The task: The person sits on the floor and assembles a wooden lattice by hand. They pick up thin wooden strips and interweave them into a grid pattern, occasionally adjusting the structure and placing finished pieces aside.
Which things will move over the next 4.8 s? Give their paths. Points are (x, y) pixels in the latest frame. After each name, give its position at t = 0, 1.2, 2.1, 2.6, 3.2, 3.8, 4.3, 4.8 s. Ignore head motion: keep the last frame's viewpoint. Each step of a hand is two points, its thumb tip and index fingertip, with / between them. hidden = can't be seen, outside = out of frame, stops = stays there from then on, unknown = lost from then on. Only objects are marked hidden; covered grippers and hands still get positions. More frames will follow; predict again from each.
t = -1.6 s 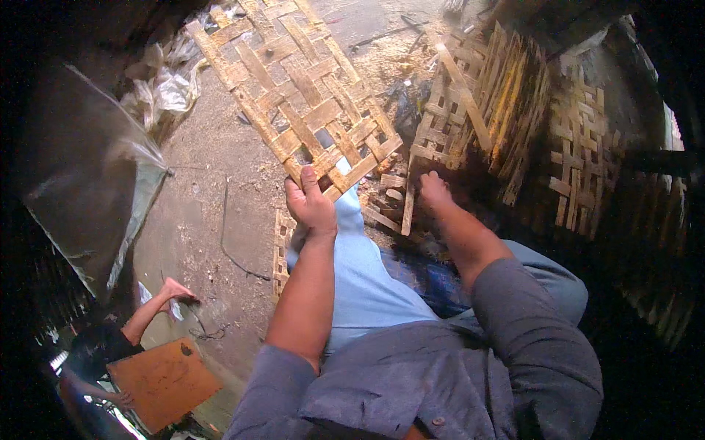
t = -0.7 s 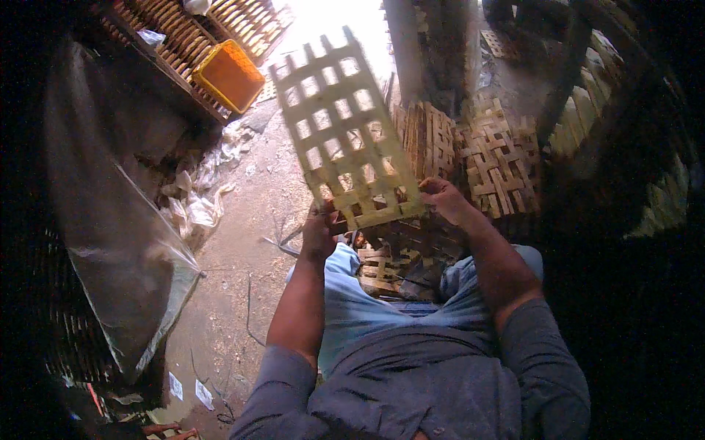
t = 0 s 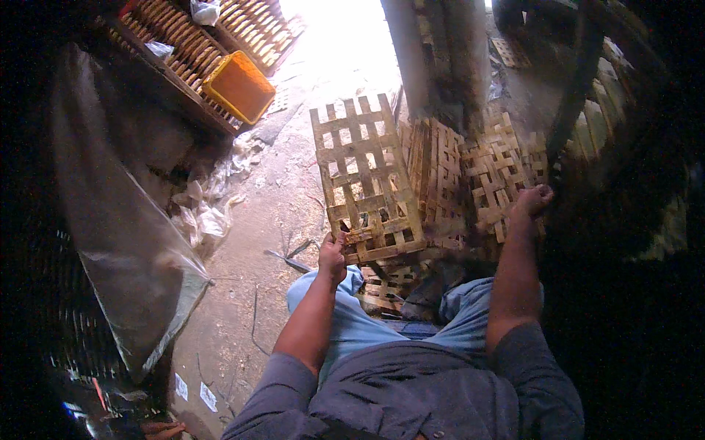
woven bamboo lattice panel: (366, 181) (341, 214) (332, 250) (335, 252) (328, 265) (325, 268) (319, 240) (266, 255)
short bamboo strip: hidden (455, 148) (368, 168) (372, 169) (368, 158) (354, 177) (321, 154) (224, 180)
left hand: (341, 231)/(345, 228) (286, 175)/(301, 161) (277, 190)/(307, 183) (298, 186)/(323, 177) (285, 179)/(318, 171) (295, 178)/(314, 164) (245, 173)/(268, 163) (157, 207)/(180, 208)
right hand: (539, 186)/(547, 188) (505, 70)/(498, 64) (306, 105)/(301, 112) (332, 113)/(320, 121) (304, 146)/(302, 135) (298, 153)/(302, 157) (353, 70)/(354, 49) (295, 112)/(291, 160)

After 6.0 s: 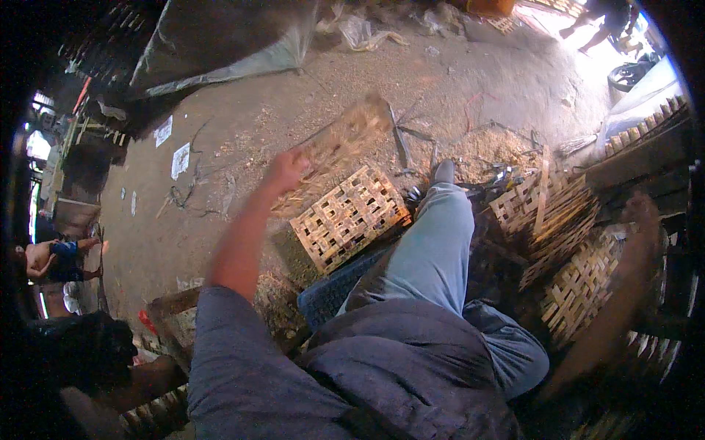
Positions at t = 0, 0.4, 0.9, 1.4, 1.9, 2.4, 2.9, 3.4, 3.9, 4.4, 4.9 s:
woven bamboo lattice panel: (336, 148) (342, 204) (342, 198) stops
woven bamboo lattice panel: hidden hidden hidden hidden hidden hidden hidden (573, 241) (581, 252) (608, 245) (593, 182)
short bamboo strip: hidden hidden hidden hidden (431, 231) (430, 226) (505, 219) (543, 248) (544, 276) hidden hidden
left hand: (306, 161)/(303, 150) (346, 232)/(347, 221) (434, 196)/(427, 178) (447, 201)/(437, 164) (443, 201)/(432, 165) (442, 202)/(428, 169) (446, 204)/(435, 170) (449, 201)/(437, 169) (454, 201)/(443, 168) (544, 237)/(545, 233) (559, 130)/(566, 128)
right hand: (633, 179)/(630, 151) (506, 211)/(505, 195) (503, 215)/(503, 200) (485, 277)/(481, 272) (439, 257)/(441, 262) (450, 249)/(451, 244) (499, 245)/(511, 241) (525, 266)/(541, 265) (547, 268)/(557, 266) (580, 319)/(580, 309) (552, 283)/(554, 273)

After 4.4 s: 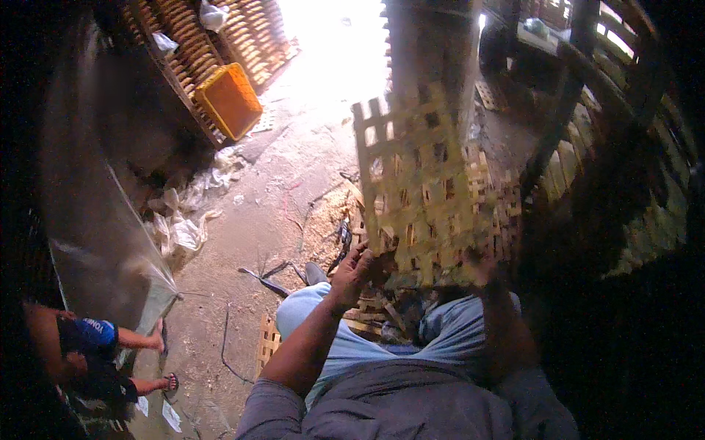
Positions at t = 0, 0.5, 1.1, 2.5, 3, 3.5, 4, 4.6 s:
woven bamboo lattice panel: (419, 189) (343, 190) (281, 248) (283, 250) (276, 261) (272, 269) (271, 258) (223, 312)
short bamboo strip: hidden hidden (375, 161) (293, 165) (294, 171) (265, 185) (265, 172) hidden
left hand: (365, 256)/(372, 249) (263, 219)/(279, 200) (212, 216)/(216, 220) (243, 193)/(237, 206) (207, 173)/(215, 181) (181, 180)/(190, 201) (183, 207)/(188, 186) (224, 335)/(220, 331)
right hand: (472, 248)/(466, 242) (415, 265)/(411, 258) (385, 100)/(370, 109) (290, 168)/(307, 184) (333, 123)/(322, 105) (318, 200)/(325, 173) (328, 186)/(337, 148) (397, 154)/(388, 133)

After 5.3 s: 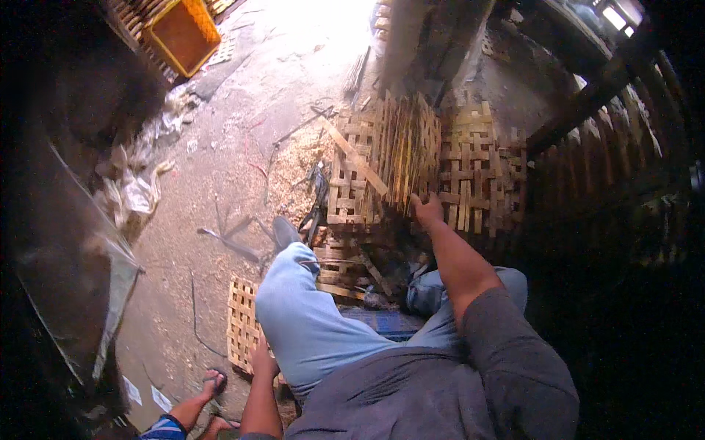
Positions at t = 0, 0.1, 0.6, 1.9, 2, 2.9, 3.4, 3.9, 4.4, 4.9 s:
woven bamboo lattice panel: (247, 324) (280, 384) stops
woven bamboo lattice panel: (427, 148) (433, 148) (469, 148) (313, 209) (270, 194) (248, 197) (246, 197) (253, 198) (261, 198) (262, 196)
tightly woven yellow bamboo panel: (467, 154) (467, 154) (467, 154) (467, 154) (467, 154) (467, 154) (467, 154) (467, 154) (467, 154) (483, 149)
left hand: (282, 351)/(265, 338) (268, 342)/(249, 327) (243, 261)/(226, 245) (245, 215)/(246, 204) (215, 218)/(219, 211) (214, 218)/(211, 220) (215, 221)/(213, 222) (216, 218)/(214, 215) (219, 213)/(219, 209) (222, 211)/(223, 207)
right hand: (412, 197)/(423, 200) (418, 197)/(428, 196) (487, 190)/(485, 182) (390, 169)/(378, 159) (378, 202)/(371, 204) (396, 301)/(395, 299) (402, 277)/(400, 271) (419, 219)/(433, 192) (444, 205)/(453, 187) (472, 196)/(479, 198)

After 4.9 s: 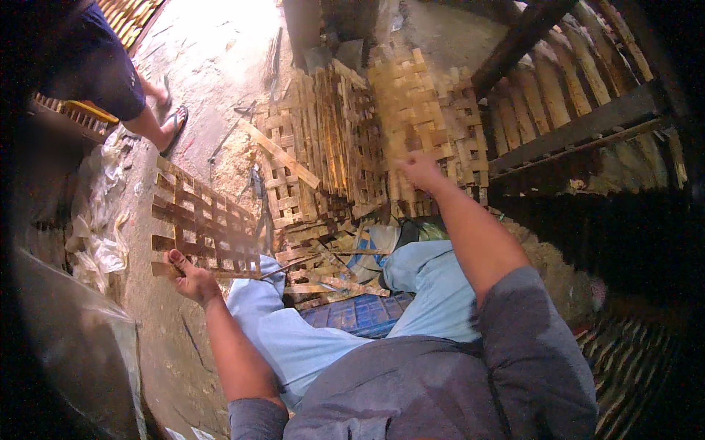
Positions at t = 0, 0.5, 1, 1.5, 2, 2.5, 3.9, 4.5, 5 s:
woven bamboo lattice panel: (204, 225) (209, 222) (205, 225) (197, 209) (251, 261) (266, 265) (322, 208) (356, 285) (360, 306)
loosely woven bamboo panel: hidden (427, 185) (430, 115) (359, 105) (287, 163) (302, 172) (466, 165) stops
tightly woven yellow bamboo panel: (410, 110) (411, 116) (377, 97) stops
long bamboo strip: hidden hidden hidden hidden hidden hidden (415, 144) (499, 15) hidden
left hand: (173, 252)/(173, 248) (176, 250)/(175, 245) (176, 247)/(178, 241) (146, 233)/(156, 223) (225, 229)/(224, 217) (250, 219)/(239, 205) (276, 210)/(281, 181) (236, 234)/(275, 201) (248, 220)/(290, 198)
right hand: (412, 159)/(421, 159) (446, 167)/(450, 167) (465, 135)/(467, 120) (453, 162)/(427, 133) (381, 196)/(354, 176) (368, 188)/(355, 173) (415, 162)/(417, 150) outside unknown

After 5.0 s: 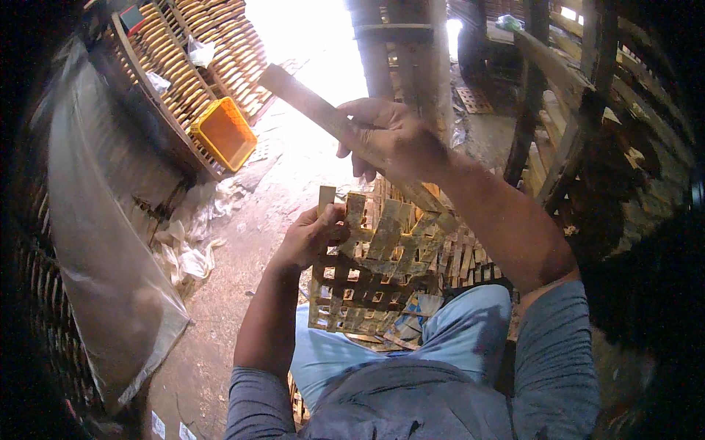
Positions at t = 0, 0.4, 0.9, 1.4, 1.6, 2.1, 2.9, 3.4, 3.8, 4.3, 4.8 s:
woven bamboo lattice panel: (369, 266) (366, 273) (366, 275) (336, 251) (313, 244) (284, 256) (271, 292) (287, 277) (344, 265) (313, 236) (301, 233)
loosely woven bamboo panel: (463, 262) (463, 262) (463, 262) (463, 262) (463, 262) (463, 262) (463, 262) (463, 262) (463, 262) (463, 262) (451, 221)
long bamboo strip: (358, 141) (348, 152) (346, 176) (293, 168) (260, 168) (238, 197) (223, 245) (246, 228) (328, 198) (464, 149) hidden
left hand: (332, 206)/(349, 210) (337, 206)/(352, 211) (346, 211)/(359, 216) (272, 186)/(286, 187) (244, 186)/(255, 183) (191, 210)/(208, 212) (159, 244)/(147, 226) (188, 244)/(177, 224) (302, 230)/(304, 211) (273, 201)/(272, 197) (251, 202)/(249, 204)
right hand: (346, 128)/(330, 122) (336, 147)/(324, 144) (330, 175)/(321, 170) (385, 125)/(379, 118) (372, 147)/(361, 147) (328, 165)/(309, 176) (327, 215)/(297, 252) (344, 220)/(324, 237) (296, 202)/(303, 178) (476, 116)/(477, 118) (434, 237)/(440, 226)

